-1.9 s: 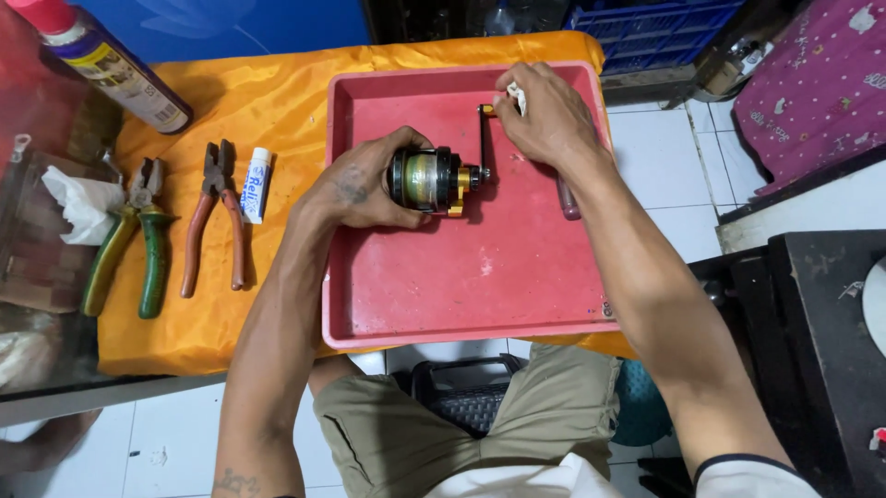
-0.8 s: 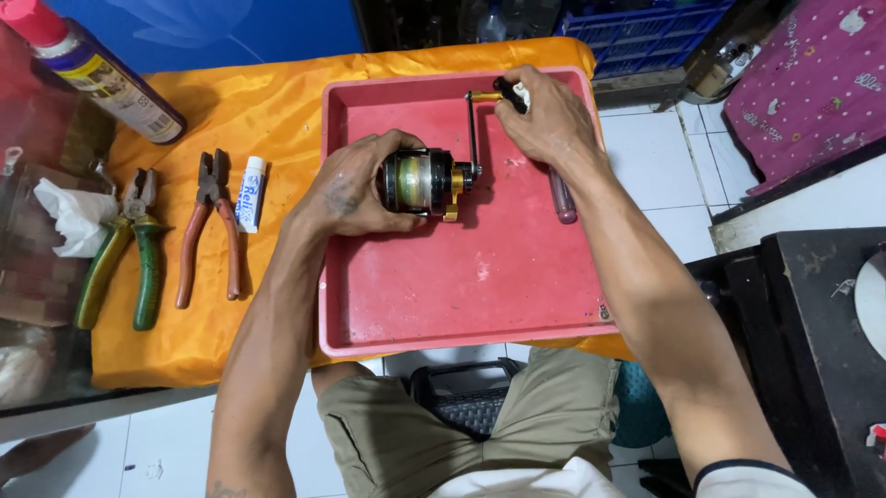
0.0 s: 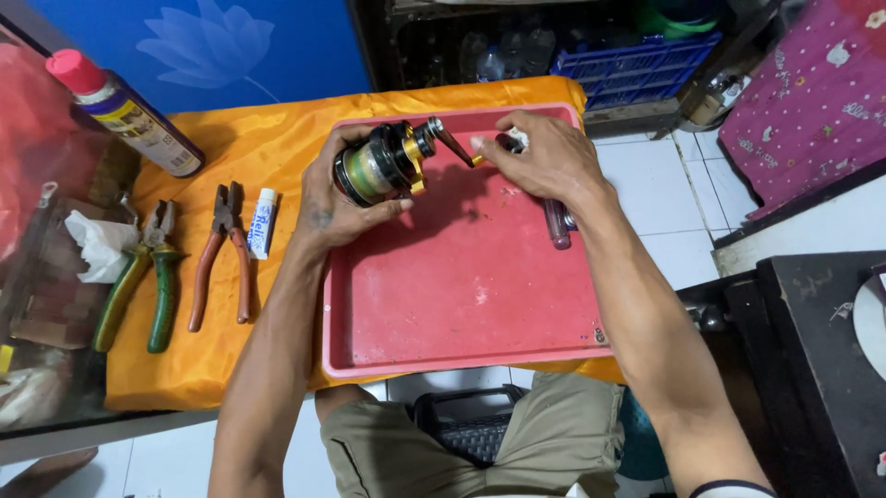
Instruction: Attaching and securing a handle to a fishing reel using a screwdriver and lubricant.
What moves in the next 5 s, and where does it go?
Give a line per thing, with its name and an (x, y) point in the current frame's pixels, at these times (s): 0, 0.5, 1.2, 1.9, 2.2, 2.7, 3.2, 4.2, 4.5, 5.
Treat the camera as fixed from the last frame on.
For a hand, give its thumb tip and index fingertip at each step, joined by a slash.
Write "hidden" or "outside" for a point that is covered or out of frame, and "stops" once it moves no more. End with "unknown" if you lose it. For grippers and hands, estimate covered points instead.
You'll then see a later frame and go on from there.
black and gold fishing reel with crank handle: (386, 162) (333, 131) (397, 178) (408, 201) (408, 192) (415, 188) (424, 201) (436, 215) (432, 214) (428, 217)
small crumpled white tissue wad: (516, 138) (533, 126) (484, 153) (478, 154) (478, 147) (467, 156) (473, 183) (465, 194) stops
left hand: (412, 202)/(377, 131) (365, 158)/(334, 120) (423, 225)/(414, 169) (429, 229)/(423, 187) (435, 223)/(417, 176) (439, 227)/(406, 164) (435, 234)/(406, 161) (448, 257)/(441, 155) (445, 254)/(443, 156) (441, 258)/(445, 158)
right hand: (483, 145)/(499, 130) (469, 151)/(533, 77) (455, 135)/(459, 121) (446, 139)/(451, 133) (451, 137)/(453, 122) (449, 151)/(454, 142) (454, 160)/(454, 154) (447, 169)/(419, 158) (447, 171)/(431, 180) (451, 165)/(433, 173)

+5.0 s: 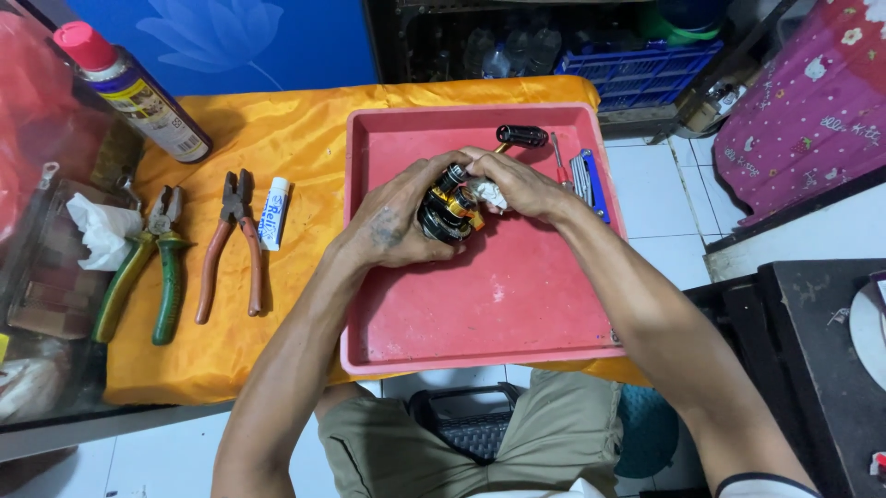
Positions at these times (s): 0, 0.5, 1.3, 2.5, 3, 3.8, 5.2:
small crumpled white tissue wad: (490, 195) (484, 199) (502, 218) hidden hidden hidden hidden
screwdriver with clear and red handle: (563, 174) (563, 174) (563, 174) (563, 174) (563, 174) (508, 219) (513, 81)
left hand: (462, 256)/(470, 154) (470, 270)/(475, 165) (457, 251)/(451, 165) (460, 252)/(461, 166) stops
right hand: (471, 162)/(450, 169) (457, 171)/(425, 168) (509, 151)/(501, 147) (456, 173)/(436, 166) (512, 172)/(508, 157) (536, 199)/(517, 183) (466, 134)/(464, 129)

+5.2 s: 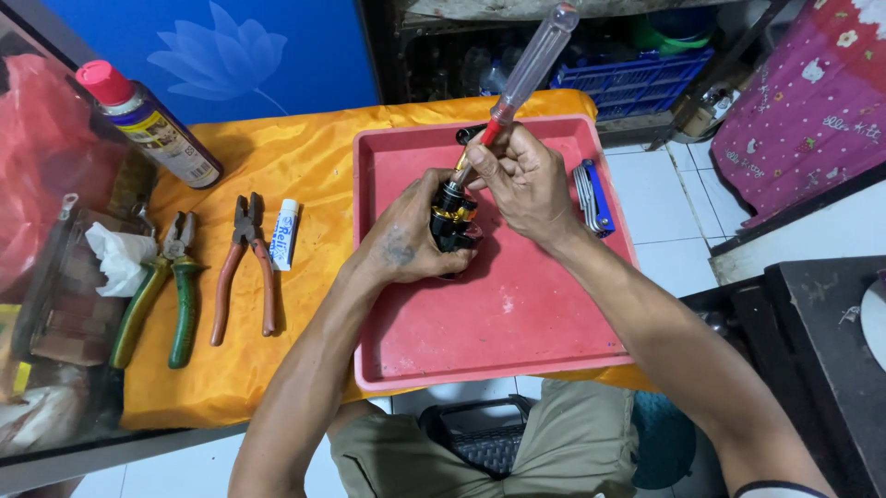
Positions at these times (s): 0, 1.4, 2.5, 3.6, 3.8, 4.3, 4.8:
screwdriver with clear and red handle: (511, 98) (587, 104) (589, 93) (617, 124) (614, 142) (608, 173) (611, 153)
right hand: (467, 150)/(466, 146) (483, 163)/(478, 151) (492, 155)/(487, 150) (471, 168)/(477, 169) (472, 178)/(483, 170) (464, 189)/(475, 187) (471, 186)/(477, 183)

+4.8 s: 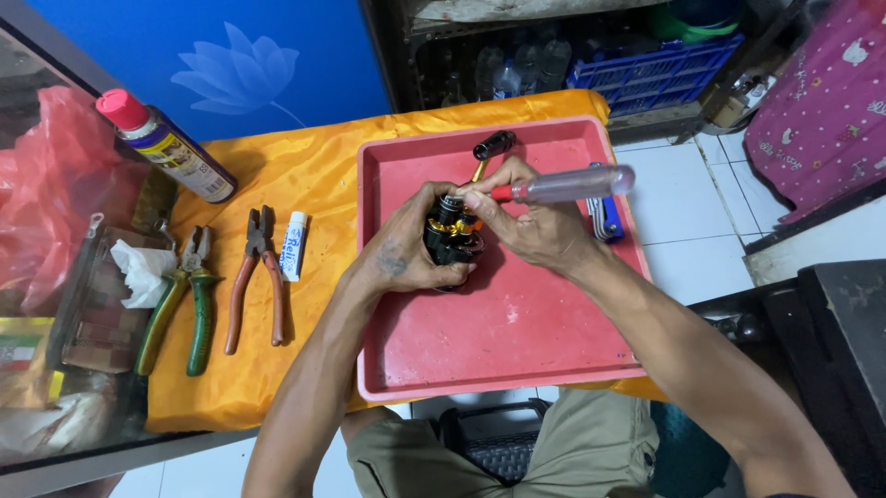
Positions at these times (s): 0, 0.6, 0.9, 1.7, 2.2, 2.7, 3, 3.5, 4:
screwdriver with clear and red handle: (544, 188) (547, 191) (535, 211) (540, 211) (538, 217) (564, 169) (554, 186) (554, 198) (535, 220)
left hand: (473, 270)/(464, 191) (471, 269)/(464, 189) (471, 272)/(465, 191) (470, 272)/(465, 192) (465, 271)/(460, 193) (462, 261)/(456, 199) (460, 259)/(445, 193) (465, 257)/(453, 192) (465, 255)/(454, 187)
right hand: (467, 196)/(474, 192) (471, 197)/(480, 189) (466, 209)/(473, 206) (469, 204)/(477, 201) (471, 207)/(480, 205) (482, 182)/(488, 180) (478, 194)/(484, 186) (466, 202)/(477, 196) (461, 209)/(470, 207)

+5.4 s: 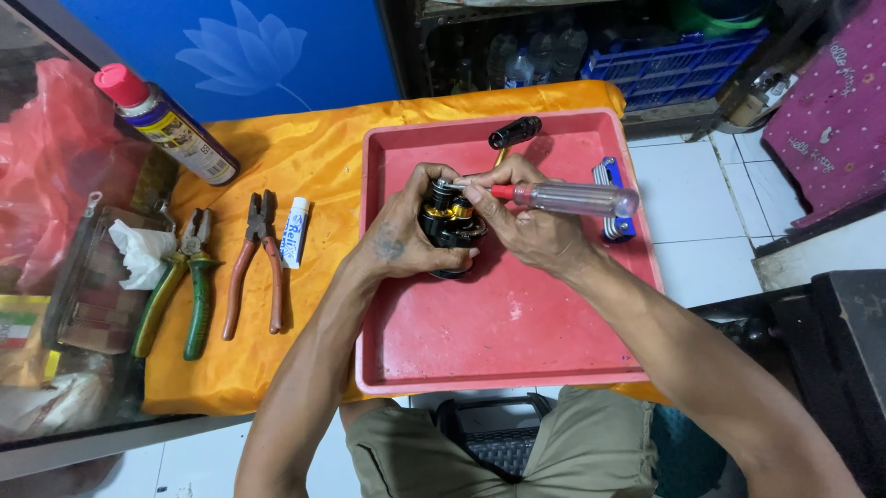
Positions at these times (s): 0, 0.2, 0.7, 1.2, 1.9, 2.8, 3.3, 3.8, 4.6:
black and gold fishing reel with crank handle: (450, 225) (452, 227) (452, 231) (454, 240) (456, 247) (451, 226) (454, 235) (454, 233) (452, 255)
screwdriver with clear and red handle: (545, 195) (557, 167) (568, 161) (619, 202) (637, 186) (605, 195) (575, 168) (560, 182) (546, 193)
left hand: (472, 257)/(459, 180) (473, 260)/(462, 183) (474, 260)/(462, 189) (471, 253)/(484, 181) (483, 269)/(484, 219) (476, 234)/(454, 200) (475, 237)/(448, 216) (474, 234)/(446, 213) (472, 244)/(455, 216)
right hand: (467, 188)/(477, 181) (472, 178)/(482, 179) (486, 173)/(490, 167) (515, 163)/(530, 161) (537, 146)/(547, 148) (508, 195)/(521, 197) (491, 194)/(498, 192) (475, 204)/(483, 196) (459, 196)/(465, 197)

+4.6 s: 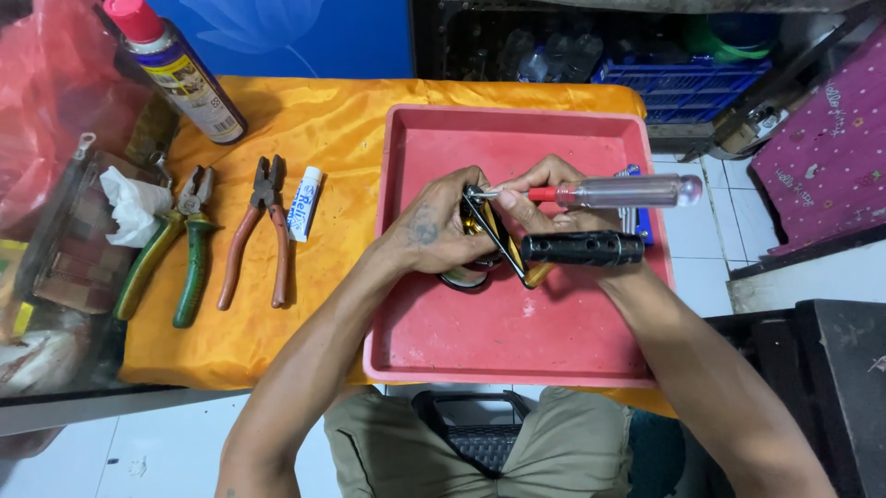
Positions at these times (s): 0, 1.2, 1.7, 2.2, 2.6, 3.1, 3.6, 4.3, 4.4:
small crumpled white tissue wad: hidden hidden hidden hidden hidden hidden (448, 157) (468, 178) (428, 143)
screwdriver with clear and red handle: (586, 194) (570, 175) (582, 144) (572, 171) (571, 130) (583, 130) (591, 158) (597, 157) (615, 153)
left hand: (495, 238)/(480, 207) (507, 238)/(491, 217) (496, 241)/(486, 220) (501, 237)/(492, 215) (498, 244)/(492, 221) (511, 248)/(500, 215) (447, 196)/(461, 103) (479, 176)/(499, 148) (421, 138)/(452, 114)
right hand: (495, 186)/(499, 188) (483, 186)/(495, 213) (497, 169)/(507, 167) (488, 185)/(491, 184) (499, 166)/(502, 177) (513, 151)/(511, 159) (516, 157)/(507, 159) (516, 159)/(509, 160) (546, 154)/(533, 162)

